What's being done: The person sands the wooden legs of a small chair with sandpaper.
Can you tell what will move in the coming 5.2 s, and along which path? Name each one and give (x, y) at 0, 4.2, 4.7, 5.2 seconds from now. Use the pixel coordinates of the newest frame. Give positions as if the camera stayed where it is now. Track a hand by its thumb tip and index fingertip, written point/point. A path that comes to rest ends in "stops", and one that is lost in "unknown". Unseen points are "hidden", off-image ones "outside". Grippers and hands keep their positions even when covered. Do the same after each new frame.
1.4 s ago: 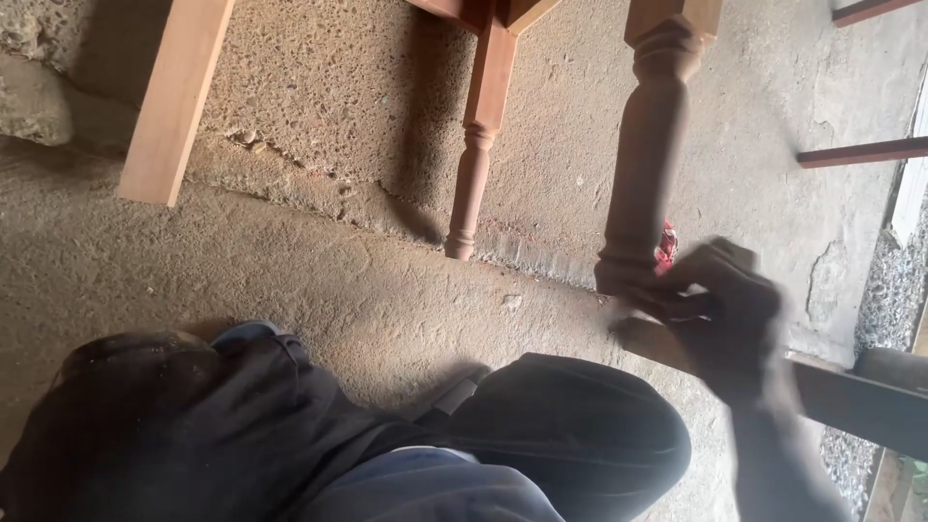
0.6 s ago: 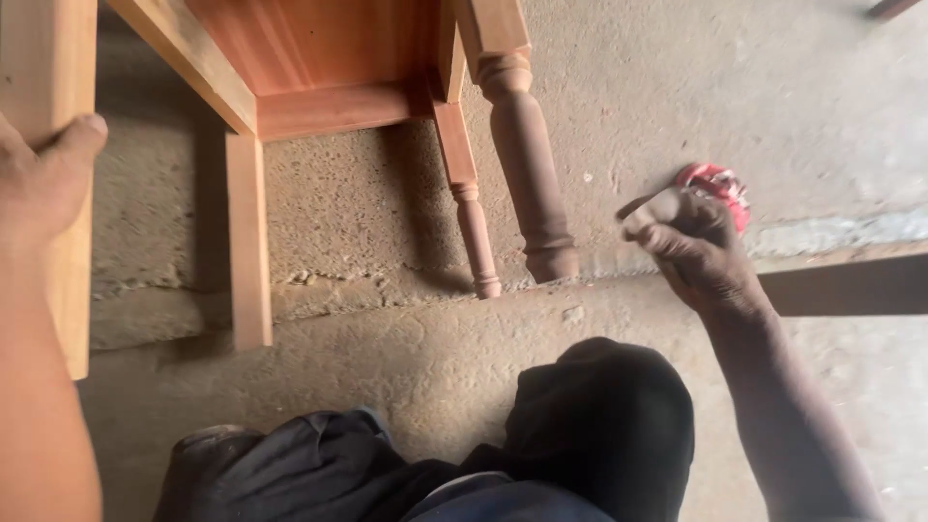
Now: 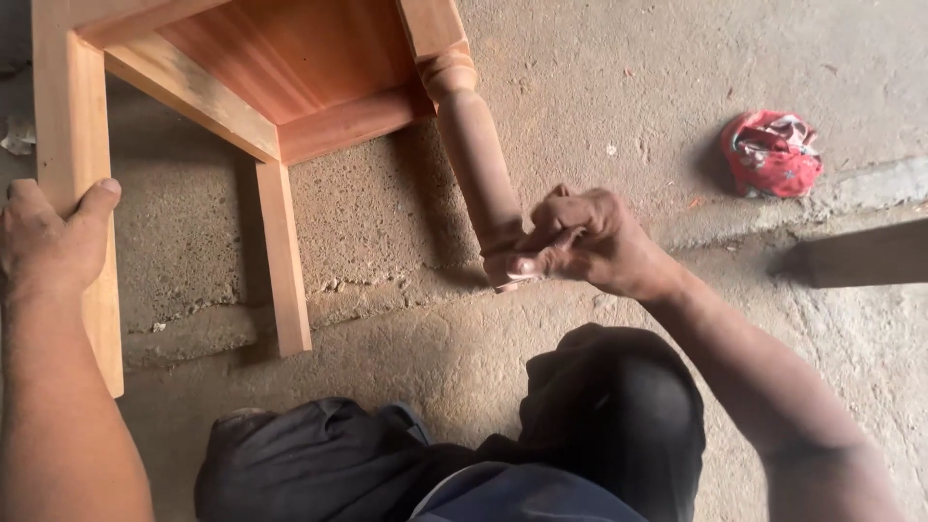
small folded piece of sandpaper: (528, 270) (600, 187) (533, 225) (534, 228)
left hand: (114, 193)/(51, 202) (121, 180)/(73, 185) (113, 182)/(51, 202) (108, 180)/(46, 200)
right hand: (534, 267)/(549, 251) (558, 225)/(562, 208) (535, 203)/(544, 200) (507, 249)/(514, 227)

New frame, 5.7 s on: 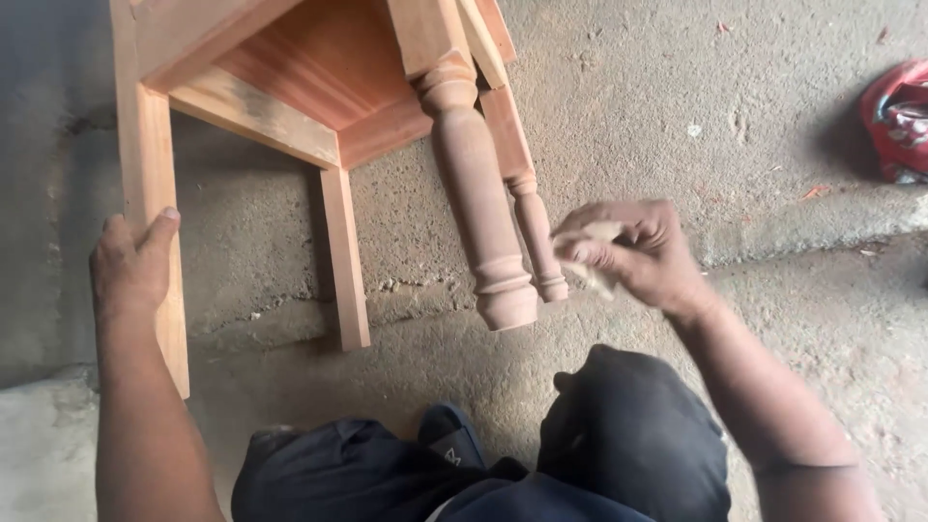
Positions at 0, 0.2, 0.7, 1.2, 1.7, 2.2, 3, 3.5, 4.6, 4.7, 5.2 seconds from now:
small folded piece of sandpaper: (592, 254) (551, 278) (526, 303) (562, 290) (538, 291) (585, 296) (550, 295) (536, 291) (566, 308) (537, 324) (548, 318)
right hand: (570, 253)/(565, 249) (541, 280)/(539, 268) (524, 299)/(518, 281) (534, 310)/(522, 285) (528, 310)/(522, 292) (564, 293)/(565, 289) (549, 298)/(558, 295) (535, 300)/(543, 286) (543, 298)/(563, 292) (519, 317)/(534, 303) (535, 316)/(515, 298)

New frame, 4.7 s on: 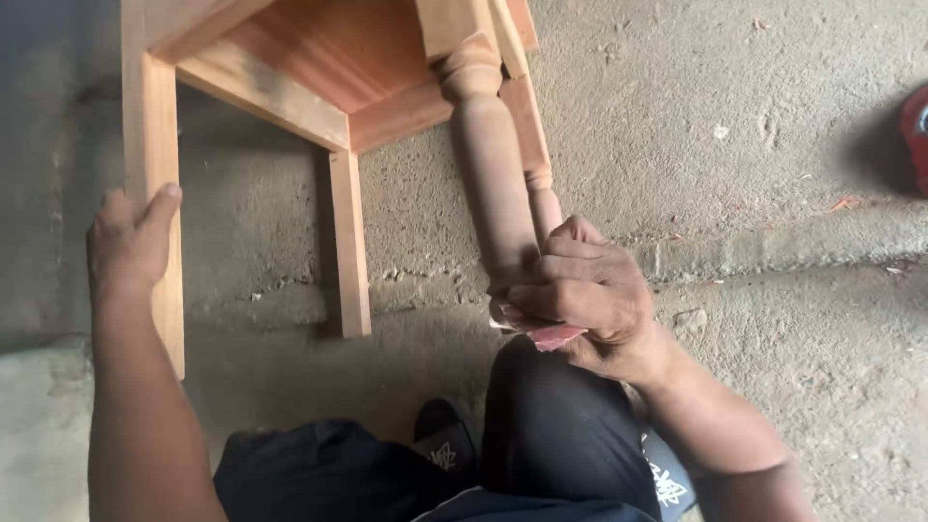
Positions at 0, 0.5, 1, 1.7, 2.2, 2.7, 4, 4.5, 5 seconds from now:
small folded piece of sandpaper: (544, 332) (556, 326) (526, 287) (497, 139) (506, 244) (489, 265) (498, 264) (500, 272) (507, 283)
left hand: (177, 189)/(138, 205) (189, 196)/(146, 210) (183, 189)/(145, 206) (192, 185)/(153, 196) (190, 188)/(148, 195) (202, 183)/(150, 181) (189, 179)/(155, 169) (183, 178)/(147, 177) (181, 186)/(143, 194)
right hand: (525, 323)/(542, 309) (542, 322)/(522, 304) (527, 271)/(537, 261) (493, 175)/(494, 153) (484, 213)/(484, 200) (471, 261)/(483, 248) (493, 241)/(498, 226) (473, 282)/(486, 271) (501, 278)/(513, 279)

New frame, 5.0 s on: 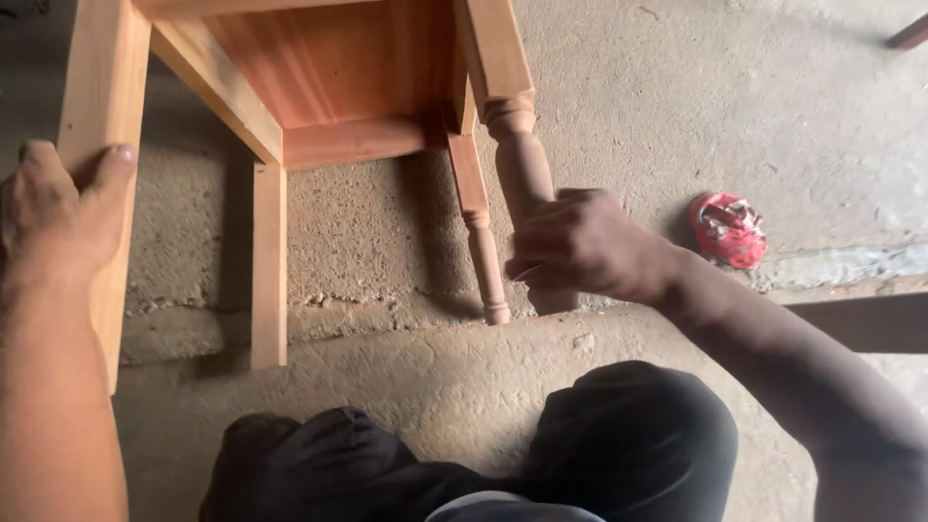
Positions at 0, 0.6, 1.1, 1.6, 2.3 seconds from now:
small folded piece of sandpaper: (528, 271) (526, 136) (558, 242) (542, 175) (543, 210)
left hand: (122, 151)/(40, 152) (122, 144)/(51, 165) (118, 142)/(52, 165) (123, 143)/(60, 169) (132, 154)/(61, 181)
right hand: (523, 267)/(534, 268) (530, 151)/(545, 157) (551, 198)/(557, 200) (537, 180)/(558, 181) (538, 197)/(561, 198)

